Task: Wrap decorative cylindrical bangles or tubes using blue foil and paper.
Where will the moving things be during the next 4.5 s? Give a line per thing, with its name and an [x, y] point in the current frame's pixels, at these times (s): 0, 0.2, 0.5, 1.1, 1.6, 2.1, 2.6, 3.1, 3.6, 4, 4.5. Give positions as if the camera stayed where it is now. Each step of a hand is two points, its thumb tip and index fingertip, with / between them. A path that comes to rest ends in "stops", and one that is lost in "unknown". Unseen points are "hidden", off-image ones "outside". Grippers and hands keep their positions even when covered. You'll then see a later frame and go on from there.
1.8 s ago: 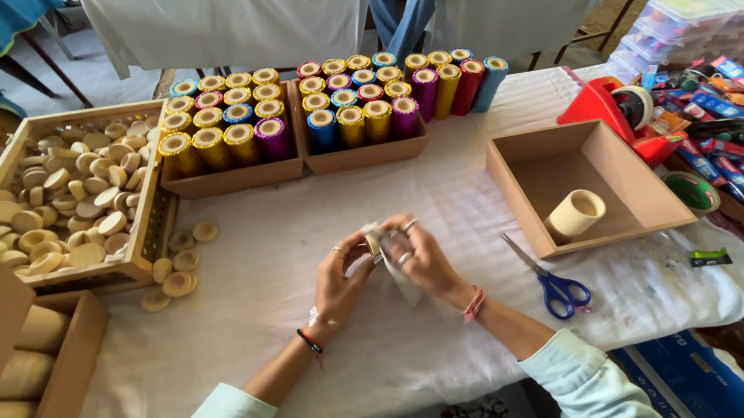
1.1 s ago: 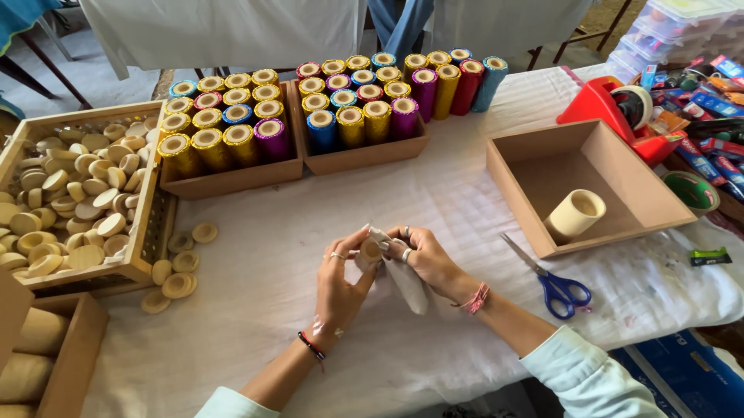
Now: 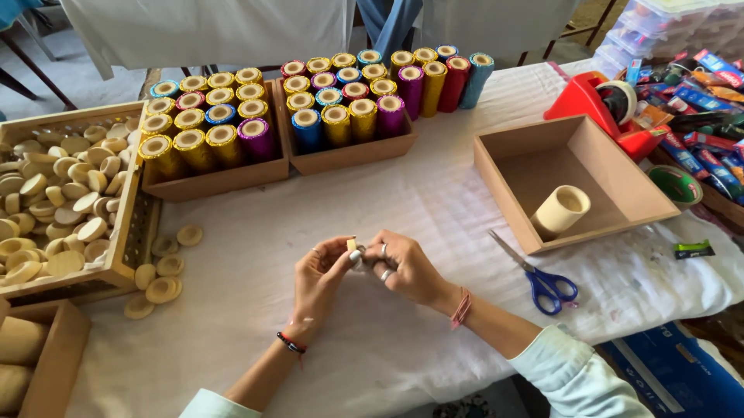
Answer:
small round wooden lid: [352, 246] [357, 250] [320, 250] [252, 249] stops
white wiping cloth: [360, 259] [393, 280] [455, 185] [547, 176] [364, 222] [374, 229] [373, 229] [386, 233] [386, 234] [387, 240] [340, 289]
plain hollow wooden cylinder: [559, 212] [559, 212] [559, 212] [531, 194] [355, 247] [343, 229] [340, 249] [360, 256] [355, 257] [346, 269] [346, 229]
left hand: [351, 254]/[352, 243] [361, 264]/[355, 239] [280, 247]/[271, 228] [316, 252]/[294, 216] [345, 273]/[367, 254] [345, 250]/[329, 215] [346, 261]/[347, 244] [377, 279]/[360, 249] [358, 271]/[346, 241] [341, 262]/[376, 292] [314, 250]/[340, 247]
right hand: [379, 266]/[362, 261] [387, 256]/[372, 258] [467, 200]/[458, 191] [537, 188]/[547, 157] [372, 221]/[363, 236] [367, 227]/[367, 216] [363, 234]/[371, 231] [377, 226]/[381, 239] [378, 222]/[378, 246] [381, 236]/[381, 242] [337, 284]/[322, 255]

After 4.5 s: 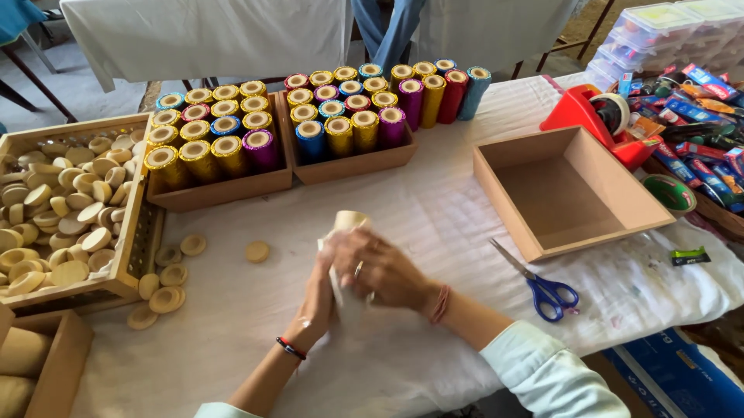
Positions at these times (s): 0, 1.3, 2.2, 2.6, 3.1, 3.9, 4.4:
white wiping cloth: [345, 290] [367, 246] [358, 255] [355, 254] [358, 272] [348, 281] [348, 286]
plain hollow wooden cylinder: [349, 232] [371, 244] [357, 250] [356, 251] [352, 255] [332, 248] [339, 251]
left hand: [318, 253]/[343, 250] [380, 285]/[348, 242] [375, 280]/[331, 225] [375, 283]/[328, 227] [382, 286]/[327, 226] [347, 274]/[303, 223] [369, 290]/[300, 223]
right hand: [342, 285]/[327, 257] [380, 230]/[374, 219] [366, 238]/[353, 242] [369, 239]/[356, 245] [361, 252]/[352, 242] [341, 282]/[348, 241] [342, 278]/[339, 256]

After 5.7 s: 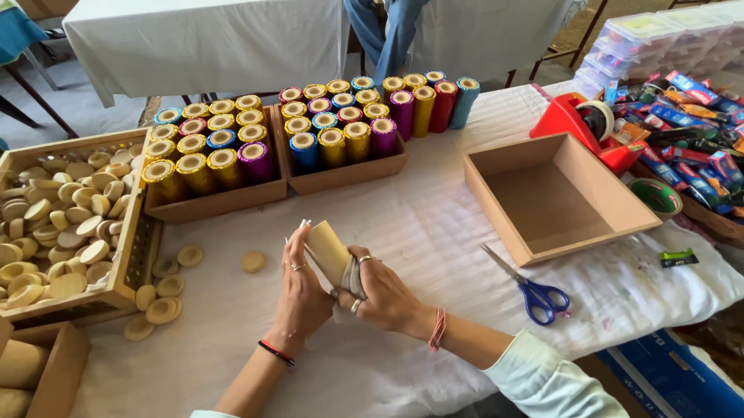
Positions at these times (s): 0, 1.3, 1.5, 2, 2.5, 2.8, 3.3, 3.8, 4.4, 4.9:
white wiping cloth: [350, 280] [361, 283] [380, 257] [366, 277] [376, 286] [391, 296] [385, 244] [375, 263] [354, 244] [374, 226]
plain hollow wooden cylinder: [331, 254] [363, 281] [363, 282] [369, 280] [332, 248] [376, 268] [355, 263] [344, 257] [332, 260] [361, 261]
left hand: [341, 287]/[303, 227] [387, 305]/[349, 251] [392, 313]/[348, 250] [392, 317]/[354, 251] [365, 270]/[304, 242] [378, 284]/[349, 255] [366, 278]/[344, 246] [352, 274]/[333, 246] [313, 246]/[334, 274] [359, 275]/[362, 272]
right hand: [338, 291]/[348, 252] [362, 264]/[350, 245] [377, 242]/[347, 255] [365, 250]/[355, 245] [370, 243]/[343, 262] [370, 261]/[359, 262] [392, 226]/[378, 245] [374, 240]/[369, 232] [368, 273]/[354, 267] [379, 252]/[364, 231]

